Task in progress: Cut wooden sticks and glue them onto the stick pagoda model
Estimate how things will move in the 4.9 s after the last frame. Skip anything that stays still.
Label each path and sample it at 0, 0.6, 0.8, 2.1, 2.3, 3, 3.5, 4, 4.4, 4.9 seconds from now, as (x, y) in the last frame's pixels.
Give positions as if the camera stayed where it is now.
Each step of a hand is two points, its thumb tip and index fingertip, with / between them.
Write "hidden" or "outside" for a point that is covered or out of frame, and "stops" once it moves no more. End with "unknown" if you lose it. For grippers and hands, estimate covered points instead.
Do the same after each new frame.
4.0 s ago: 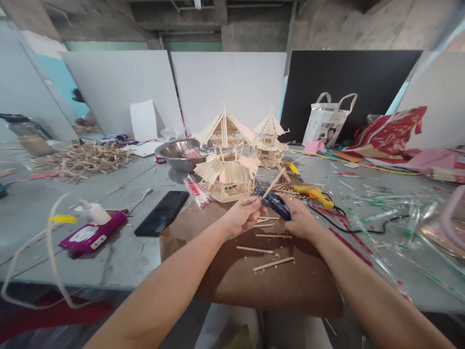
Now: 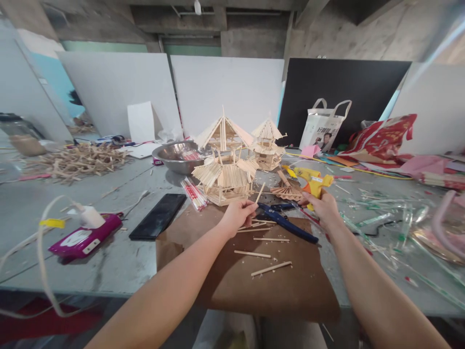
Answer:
yellow hot glue gun: (314, 180) (300, 193) (302, 193) (296, 196) (297, 196) (296, 196) (284, 205) stops
thin wooden stick: (259, 194) (258, 191) (245, 181) (219, 140) (219, 139) (234, 169) (251, 189) stops
left hand: (259, 205)/(257, 209) (256, 202)/(256, 207) (247, 191)/(247, 197) (221, 148)/(220, 153) (221, 149)/(220, 153) (234, 180)/(235, 185) (249, 199)/(251, 204) stops
right hand: (303, 193)/(306, 193) (289, 204)/(290, 201) (289, 203)/(290, 199) (287, 207)/(287, 204) (286, 206)/(287, 205) (287, 204)/(287, 204) (279, 216)/(277, 213) (277, 220)/(280, 220) (276, 221)/(278, 218) (276, 220)/(277, 216)

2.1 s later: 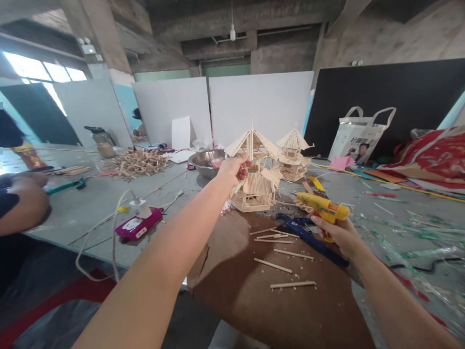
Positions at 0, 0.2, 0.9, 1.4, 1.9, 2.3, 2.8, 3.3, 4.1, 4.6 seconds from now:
yellow hot glue gun: (324, 208) (324, 208) (324, 208) (310, 216) stops
thin wooden stick: (248, 148) (248, 148) (260, 176) (275, 197) (275, 198) stops
left hand: (248, 156)/(248, 160) (248, 157)/(248, 160) (259, 186)/(260, 191) (273, 207)/(274, 211) (273, 207)/(274, 211) (273, 207)/(275, 211) stops
right hand: (313, 218)/(313, 216) (312, 218)/(313, 216) (313, 216)/(312, 216) (303, 227)/(302, 224) (301, 230)/(304, 231) (300, 232)/(302, 229) (301, 230)/(301, 227) (302, 228)/(307, 230) (301, 231)/(304, 230) (302, 228)/(302, 225)

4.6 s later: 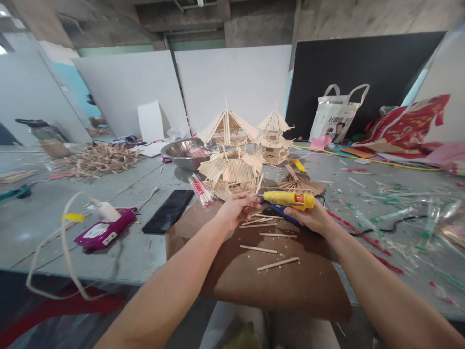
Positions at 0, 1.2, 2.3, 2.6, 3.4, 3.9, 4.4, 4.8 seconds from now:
yellow hot glue gun: (291, 200) (296, 195) (300, 192) (301, 191) (308, 187) stops
thin wooden stick: (259, 185) (261, 187) (262, 187) (262, 188) (252, 179) (221, 137) (222, 133) (223, 131)
left hand: (257, 196)/(259, 201) (259, 198)/(259, 204) (260, 199)/(259, 205) (260, 199)/(260, 206) (251, 191)/(251, 197) (224, 146)/(223, 153) (222, 143)/(221, 150) (223, 143)/(224, 147)

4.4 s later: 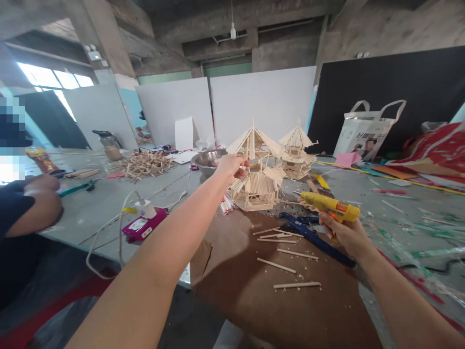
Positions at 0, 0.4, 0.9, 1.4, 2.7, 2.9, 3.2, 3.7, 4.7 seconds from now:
thin wooden stick: hidden hidden hidden hidden hidden hidden hidden (279, 228) (294, 219)
left hand: (248, 156)/(247, 162) (249, 155)/(249, 159) (249, 155)/(249, 159) (250, 154)/(250, 158) (259, 185)/(258, 194) (280, 229)/(276, 231) (279, 227)/(280, 227) (271, 227)/(270, 228) (285, 215)/(280, 223)
right hand: (319, 213)/(323, 217) (319, 214)/(323, 217) (319, 214)/(322, 217) (319, 214)/(322, 217) (320, 212)/(323, 213) (321, 211)/(323, 213) (319, 211)/(322, 213) (319, 211)/(322, 213) (310, 216)/(313, 211)

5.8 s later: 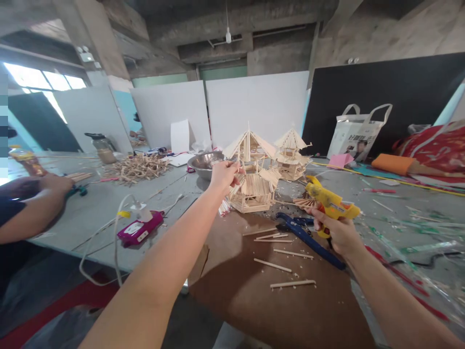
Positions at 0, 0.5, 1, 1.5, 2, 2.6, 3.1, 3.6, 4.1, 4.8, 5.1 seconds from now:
thin wooden stick: (238, 157) (242, 152) (243, 151) (241, 165) (265, 216) (266, 223) stops
thin wooden stick: (259, 231) (259, 231) (259, 231) (259, 231) (259, 231) (267, 230) (240, 188) (255, 167) (258, 161) (252, 151) (252, 151)
left hand: (241, 162)/(240, 167) (243, 158)/(242, 163) (244, 155)/(244, 160) (241, 171)/(242, 175) (257, 220)/(258, 222) (252, 232)/(250, 234) (236, 204)/(239, 190) (257, 178)/(255, 181) (258, 166)/(257, 166) (257, 163)/(256, 164) (255, 162)/(255, 163)

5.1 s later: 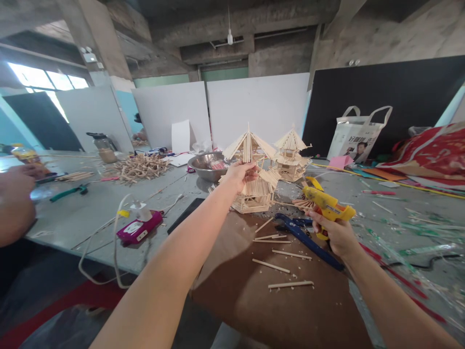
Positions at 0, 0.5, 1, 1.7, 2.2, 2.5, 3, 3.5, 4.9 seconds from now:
yellow hot glue gun: (328, 205) (327, 205) (328, 204) (328, 205) (327, 204) (328, 204) (327, 204) (351, 199) (351, 216)
thin wooden stick: (251, 152) (250, 152) (251, 151) (251, 150) (251, 150) (251, 150) (252, 151) (256, 150) (299, 210)
left hand: (255, 163)/(254, 164) (254, 164)/(254, 164) (254, 164)/(254, 163) (253, 165)/(254, 163) (254, 164)/(255, 163) (254, 164)/(255, 163) (254, 164)/(254, 163) (256, 166)/(255, 166) (288, 230)/(288, 229)
right hand: (310, 214)/(313, 211) (310, 213)/(313, 212) (310, 213)/(313, 212) (311, 213)/(313, 212) (310, 214)/(313, 212) (310, 213)/(312, 212) (310, 214)/(313, 213) (333, 201)/(337, 207) (286, 226)/(286, 231)

